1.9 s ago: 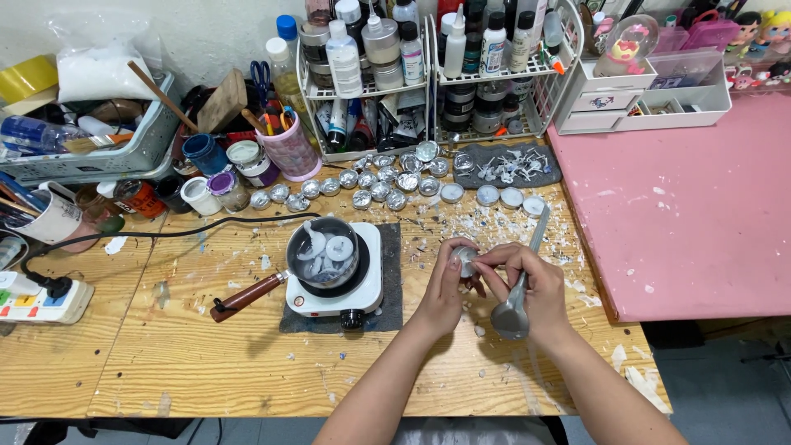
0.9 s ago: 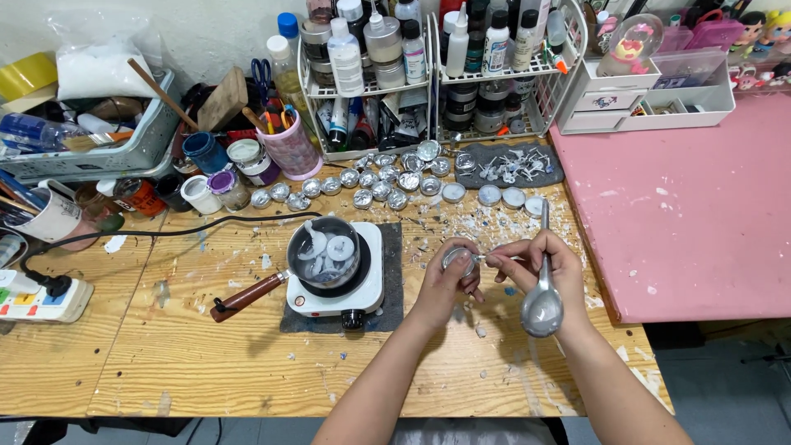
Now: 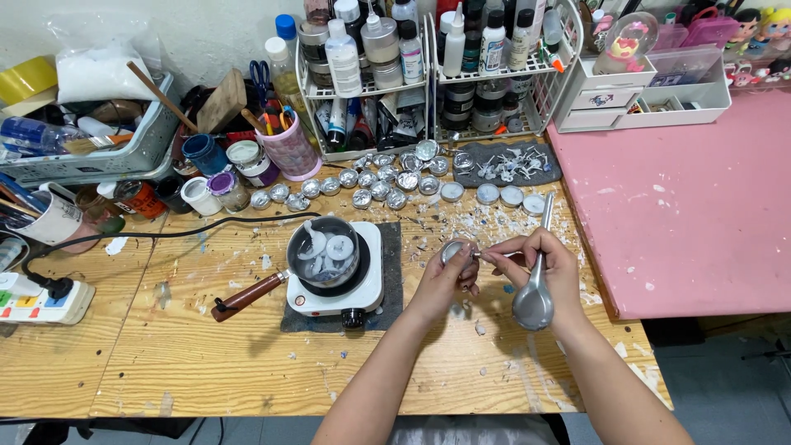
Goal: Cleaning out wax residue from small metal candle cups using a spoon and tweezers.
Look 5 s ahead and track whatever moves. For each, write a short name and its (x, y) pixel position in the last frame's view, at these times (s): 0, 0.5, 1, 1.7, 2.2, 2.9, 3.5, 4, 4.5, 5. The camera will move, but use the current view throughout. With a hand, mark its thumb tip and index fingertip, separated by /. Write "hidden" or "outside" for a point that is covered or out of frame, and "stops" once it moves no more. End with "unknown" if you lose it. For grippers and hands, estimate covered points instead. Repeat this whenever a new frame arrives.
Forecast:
metal spoon: (536, 281) (564, 206) (543, 187) (508, 275) (531, 276) (548, 248) (504, 295) (514, 280) (528, 253) (504, 274)
small metal candle cup: (457, 255) (456, 243) (455, 236) (462, 245) (444, 239) (444, 244) (441, 247) (444, 251) (443, 254) (437, 249)
white wax disc: hidden (457, 243) (455, 236) (462, 245) (444, 237) (444, 244) (441, 247) (444, 251) (443, 254) (438, 249)
left hand: (466, 246)/(475, 255) (444, 235)/(463, 228) (441, 233)/(461, 222) (453, 247)/(453, 223) (418, 231)/(454, 228) (421, 234)/(453, 229) (424, 238)/(453, 233) (431, 241)/(459, 244) (430, 239)/(454, 254) (429, 234)/(446, 237)
right hand: (497, 257)/(526, 261) (545, 181)/(566, 190) (523, 165)/(544, 173) (477, 247)/(474, 239) (500, 230)/(484, 233) (506, 249)/(491, 250) (475, 273)/(469, 259) (479, 263)/(475, 257) (487, 249)/(487, 256) (479, 263)/(469, 261)

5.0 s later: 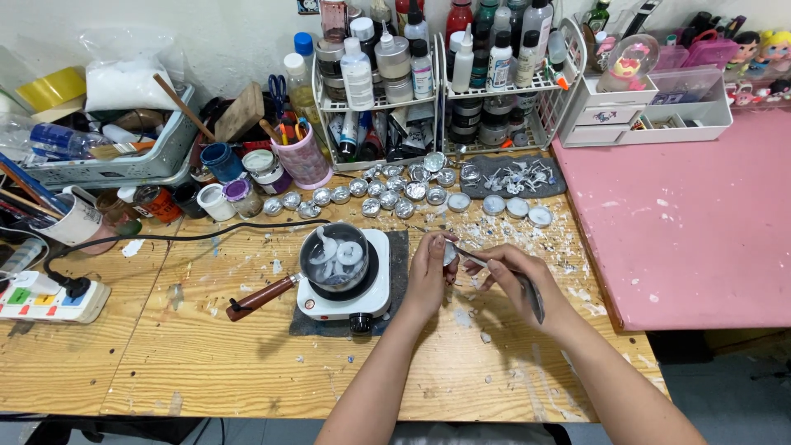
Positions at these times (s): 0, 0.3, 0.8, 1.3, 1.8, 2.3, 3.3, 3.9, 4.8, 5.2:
metal spoon: (512, 277) (506, 284) (502, 296) (520, 267) (517, 279) (534, 289) (540, 271) (541, 272) (525, 279) (528, 266)
small metal candle cup: (446, 252) (442, 250) (440, 251) (442, 257) (454, 252) (469, 270) (471, 263) (455, 247) (454, 248) (458, 243)
white wax disc: (447, 252) (446, 253) (444, 256) (442, 257) (454, 252) (470, 270) hidden (455, 247) (454, 248) (458, 243)
left hand: (439, 238)/(455, 241) (450, 243)/(456, 239) (448, 241)/(455, 242) (427, 242)/(453, 252) (439, 242)/(462, 247) (471, 261)/(474, 256) (466, 252)/(471, 252) (440, 239)/(462, 231) (445, 244)/(462, 244) (449, 244)/(462, 226)
right hand: (488, 266)/(477, 263) (485, 272)/(482, 263) (472, 282)/(476, 274) (489, 255)/(491, 266) (490, 266)/(487, 265) (501, 280)/(499, 268) (512, 251)/(508, 265) (513, 255)/(512, 259) (493, 268)/(492, 263) (499, 257)/(499, 256)

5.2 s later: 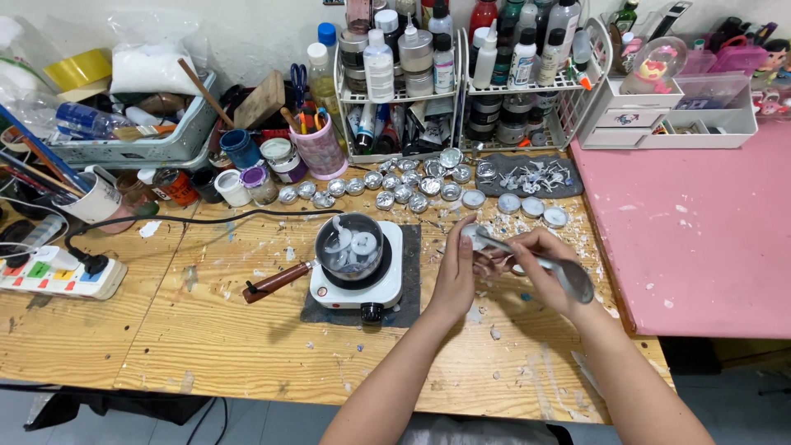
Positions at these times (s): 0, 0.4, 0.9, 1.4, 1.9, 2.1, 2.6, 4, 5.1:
metal spoon: (544, 262) (562, 255) (554, 266) (543, 273) (544, 281) (536, 283) (539, 282) (544, 270) (532, 284)
small metal candle cup: (475, 236) (479, 245) (481, 239) (474, 237) (471, 242) (474, 243) (476, 244) (473, 254) (478, 253)
white wax disc: (475, 236) (479, 245) (481, 239) (474, 237) (471, 242) (474, 243) (476, 244) (473, 254) (478, 253)
left hand: (466, 237)/(479, 219) (473, 236)/(476, 211) (468, 231)/(481, 212) (455, 227)/(480, 228) (453, 229)/(485, 238) (457, 230)/(486, 240) (464, 234)/(485, 239) (462, 235)/(487, 256) (474, 236)/(488, 238)
right hand: (515, 252)/(514, 251) (532, 245)/(530, 245) (534, 249)/(521, 248) (531, 261)/(520, 257) (530, 268)/(519, 262) (522, 269)/(513, 260) (524, 268)/(514, 261) (528, 256)/(514, 264) (514, 273)/(507, 266)

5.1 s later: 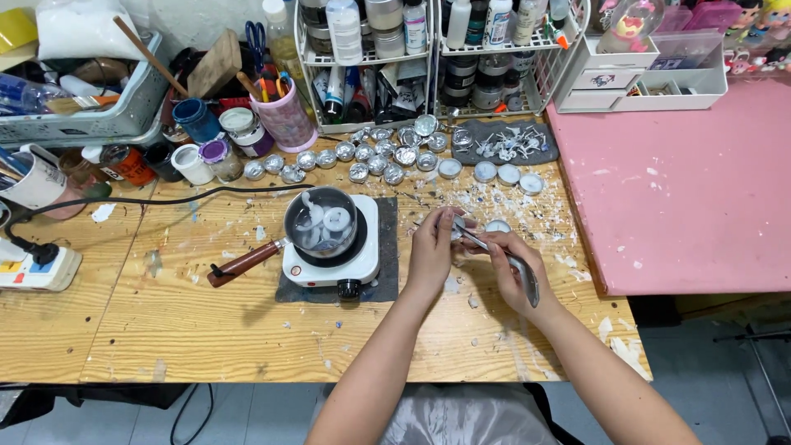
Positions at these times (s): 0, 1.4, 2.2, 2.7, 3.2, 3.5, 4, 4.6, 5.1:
metal spoon: (509, 258) (524, 253) (533, 253) (515, 262) (501, 281) (499, 283) (532, 249) (520, 262) (530, 258)
left hand: (450, 211)/(464, 213) (443, 214)/(465, 223) (451, 215)/(460, 217) (432, 218)/(461, 224) (436, 219)/(464, 233) (439, 218)/(464, 235) (443, 213)/(471, 228) (459, 214)/(468, 206) (441, 203)/(456, 185)
right hand: (492, 247)/(484, 241) (502, 242)/(491, 240) (504, 242)/(499, 245) (498, 253)/(487, 248) (489, 265)/(483, 254) (484, 274)/(473, 250) (514, 234)/(500, 236) (489, 246)/(481, 231) (499, 239)/(490, 226)

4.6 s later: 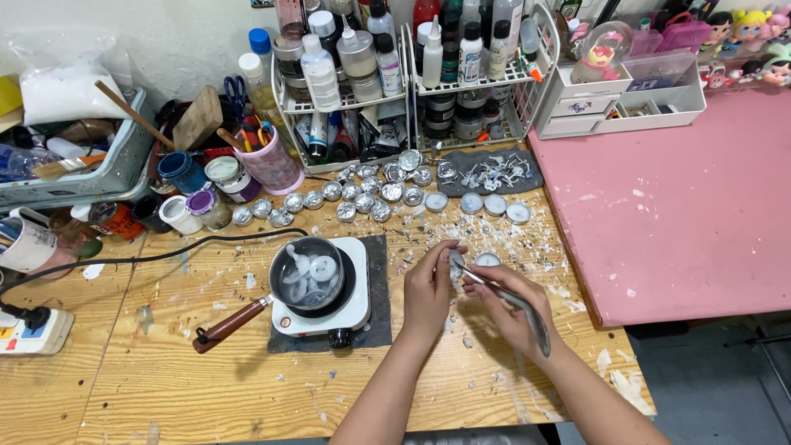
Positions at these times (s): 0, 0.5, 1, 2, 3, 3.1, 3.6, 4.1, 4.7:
metal spoon: (513, 300) (523, 297) (518, 305) (534, 256) (541, 261) (541, 262) (544, 269) (530, 292) (542, 271)
left hand: (449, 253)/(457, 243) (428, 244)/(444, 222) (445, 249)/(454, 233) (455, 259)/(461, 246) (444, 248)/(465, 245) (444, 248)/(464, 245) (443, 247)/(466, 249) (448, 251)/(458, 253) (454, 254)/(443, 246)
right hand: (481, 285)/(472, 270) (490, 279)/(480, 266) (485, 279)/(486, 272) (494, 255)/(493, 260) (508, 254)/(506, 257) (508, 255)/(508, 257) (508, 262)/(506, 260) (488, 282)/(482, 275) (514, 258)/(501, 262)

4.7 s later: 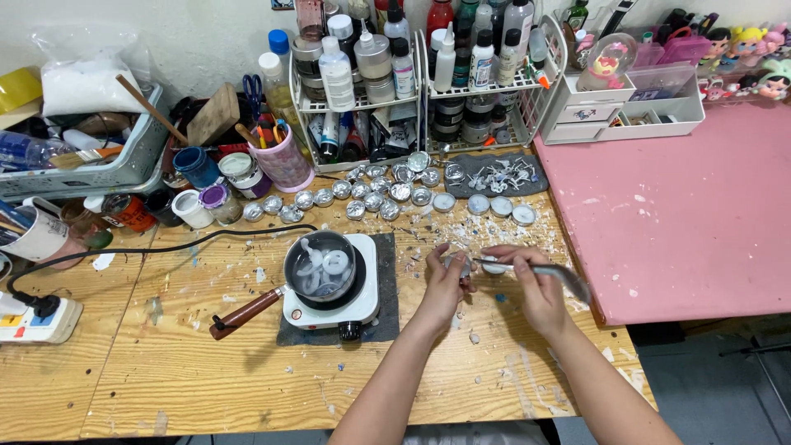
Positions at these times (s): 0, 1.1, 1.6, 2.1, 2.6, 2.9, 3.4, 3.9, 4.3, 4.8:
metal spoon: (544, 271) (495, 261) (491, 255) (493, 255) (501, 251) (501, 254) (512, 245) (490, 243) (497, 237) (418, 211)
small metal candle cup: (459, 265) (476, 263) (476, 272) (482, 270) (484, 268) (487, 271) (497, 262) (471, 263) (395, 221) hidden
white wax disc: hidden hidden hidden hidden (477, 266) (480, 268) (474, 262) (457, 246) (478, 258) (396, 224)
left hand: (458, 254)/(447, 247) (467, 261)/(464, 261) (462, 262)/(476, 264) (470, 259)/(478, 265) (469, 258)/(485, 263) (477, 263)/(481, 267) (459, 253)/(477, 256) (444, 244)/(457, 250) (469, 255)/(480, 252) (461, 252)/(465, 250)
right hand: (518, 257)/(504, 261) (480, 277)/(478, 249) (481, 282)/(477, 261) (482, 285)/(482, 255) (483, 284)/(483, 254) (485, 286)/(485, 255) (493, 274)/(494, 253) (485, 267)/(486, 251) (488, 260)/(485, 254) (409, 232)/(416, 224)

